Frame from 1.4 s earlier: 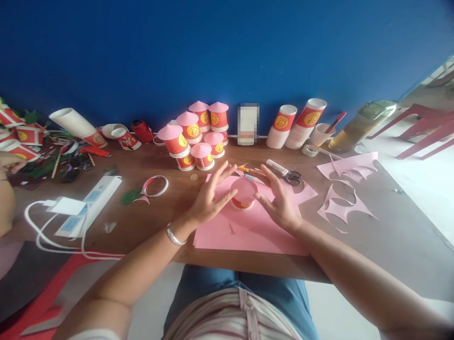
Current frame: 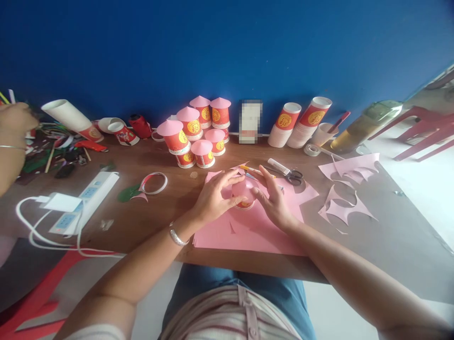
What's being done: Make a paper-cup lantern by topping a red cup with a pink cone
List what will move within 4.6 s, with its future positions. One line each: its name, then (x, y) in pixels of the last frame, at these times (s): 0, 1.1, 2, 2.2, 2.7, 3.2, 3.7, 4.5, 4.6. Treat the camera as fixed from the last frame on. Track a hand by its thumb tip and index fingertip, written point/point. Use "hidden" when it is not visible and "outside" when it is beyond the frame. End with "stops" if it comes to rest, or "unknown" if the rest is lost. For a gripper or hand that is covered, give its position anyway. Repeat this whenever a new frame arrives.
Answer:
red cup lantern with pink cone: (243, 193) (243, 193) (241, 193) (242, 195) (243, 196) (244, 196) (218, 187) (187, 176) (186, 176)
left hand: (249, 199)/(244, 171) (252, 201)/(245, 173) (238, 198)/(234, 167) (241, 197)/(238, 166) (239, 195)/(239, 169) (243, 212)/(238, 171) unknown
right hand: (251, 188)/(256, 165) (250, 195)/(256, 167) (242, 205)/(260, 171) (242, 204)/(258, 171) (243, 201)/(256, 170) (264, 185)/(267, 163) (258, 186)/(257, 171) (253, 191)/(247, 182) (253, 191)/(247, 181)

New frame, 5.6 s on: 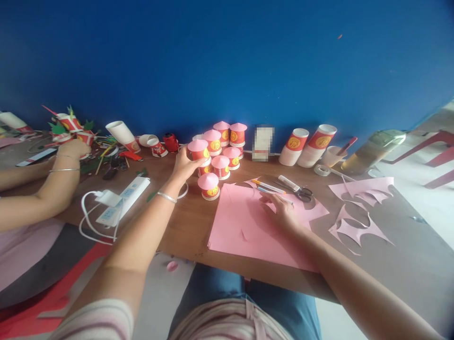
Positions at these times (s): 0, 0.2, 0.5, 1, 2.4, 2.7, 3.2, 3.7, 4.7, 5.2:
red cup lantern with pink cone: (209, 186) (209, 186) (209, 186) (209, 186) (209, 185) (203, 182) (198, 149) stops
red cup lantern with pink cone: (199, 150) (196, 150) (214, 151) (238, 159) (232, 143) stops
left hand: (207, 160)/(195, 146) (204, 158)/(192, 147) (219, 163)/(209, 144) (219, 178)/(213, 153) (216, 195)/(207, 178) (211, 188)/(202, 176) (205, 155)/(197, 145) (207, 160)/(199, 147) (246, 177)/(275, 190) (262, 207)/(271, 189)
right hand: (264, 204)/(259, 195) (265, 203)/(260, 195) (254, 194)/(255, 176) (233, 170)/(241, 153) (230, 150)/(239, 137) (231, 153)/(240, 139) (239, 159)/(248, 144) (244, 163)/(249, 148) (258, 194)/(255, 177) (285, 191)/(281, 185)

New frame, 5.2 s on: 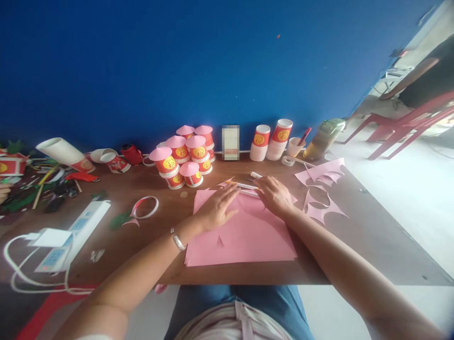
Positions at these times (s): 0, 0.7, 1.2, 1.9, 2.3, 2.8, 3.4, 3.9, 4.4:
paper cup rim ring: (145, 208) (145, 208) (145, 208) (145, 208) (146, 209) (228, 221) (223, 218) stops
pink paper sheet with cutouts: (245, 216) (245, 216) (245, 216) (245, 216) (245, 216) (245, 216) (245, 216) (240, 216) (235, 217)
left hand: (236, 209)/(242, 189) (213, 200)/(224, 193) (226, 210)/(225, 194) (208, 203)/(210, 203) (150, 212)/(150, 218) (225, 228)/(224, 230) (213, 219)/(216, 204) (203, 210)/(208, 211) (202, 205)/(213, 205)
right hand: (256, 188)/(253, 183) (255, 194)/(253, 193) (262, 188)/(259, 180) (262, 195)/(260, 187) (260, 196)/(258, 188) (258, 197)/(256, 190) (249, 213)/(245, 203) (244, 240)/(246, 248) (231, 238)/(233, 246)

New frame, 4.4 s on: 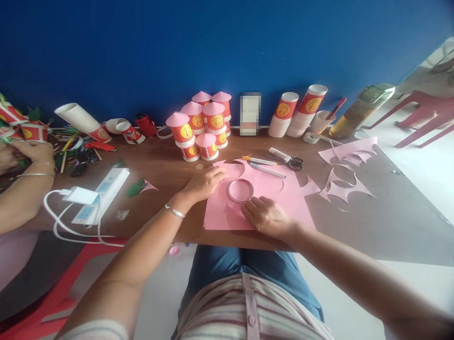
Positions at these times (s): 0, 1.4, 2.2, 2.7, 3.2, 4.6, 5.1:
paper cup rim ring: (240, 191) (240, 191) (240, 191) (240, 191) (240, 180) (237, 185) (237, 185)
black-handled scissors: (292, 162) (292, 162) (287, 162) (284, 170) (279, 180) (270, 189) (279, 184)
left hand: (217, 177)/(228, 177) (218, 184)/(226, 181) (214, 176)/(220, 181) (219, 178)/(223, 178) (228, 195)/(230, 191) (225, 214)/(224, 213) (219, 196)/(221, 203)
right hand: (248, 207)/(250, 215) (247, 204)/(252, 211) (297, 164)/(293, 166) unknown

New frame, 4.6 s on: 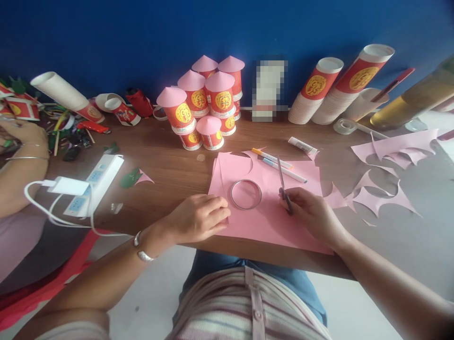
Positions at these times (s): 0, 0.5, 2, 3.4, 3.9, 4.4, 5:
black-handled scissors: (284, 192) (296, 186) hidden hidden (317, 158) stops
white pen with yellow end: (273, 159) (273, 159) (280, 158) (296, 161) (287, 165) (290, 165) (267, 155)
orange pen cap: (258, 152) (258, 152) (249, 160) (271, 157) stops
left hand: (228, 219)/(226, 218) (221, 197)/(223, 204) (257, 165)/(256, 159) (263, 152)/(269, 153) (241, 202)/(243, 183) (242, 203)/(242, 179) (240, 203)/(240, 184)
right hand: (282, 200)/(281, 201) (300, 195)/(293, 191) (287, 160)/(279, 159) (293, 157)/(290, 164) (287, 161)/(286, 166) (289, 159)/(284, 164) (262, 147)/(270, 154)

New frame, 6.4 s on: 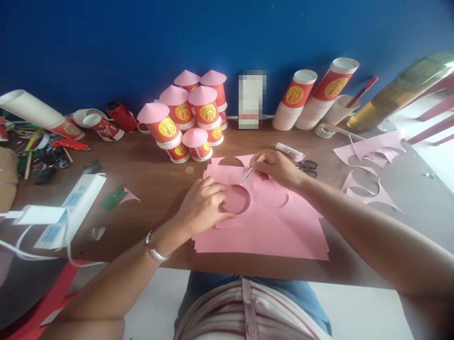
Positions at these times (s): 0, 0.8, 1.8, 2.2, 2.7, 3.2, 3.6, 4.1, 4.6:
white pen with yellow end: (253, 169) (254, 235) (239, 182) (235, 179) (204, 177) (211, 208) (237, 246) (237, 238) (214, 236)
left hand: (233, 215)/(221, 206) (233, 214)/(221, 207) (234, 215)/(223, 206) (228, 177)/(238, 174) (211, 175)/(217, 175) (222, 211)/(229, 210) (235, 238)/(249, 235) (235, 231)/(249, 227) (214, 230)/(229, 227)
right hand: (246, 165)/(256, 170) (259, 238)/(253, 241) (236, 208)/(230, 187) (239, 208)/(228, 185) (239, 207)/(233, 174) (237, 207)/(228, 180) stops

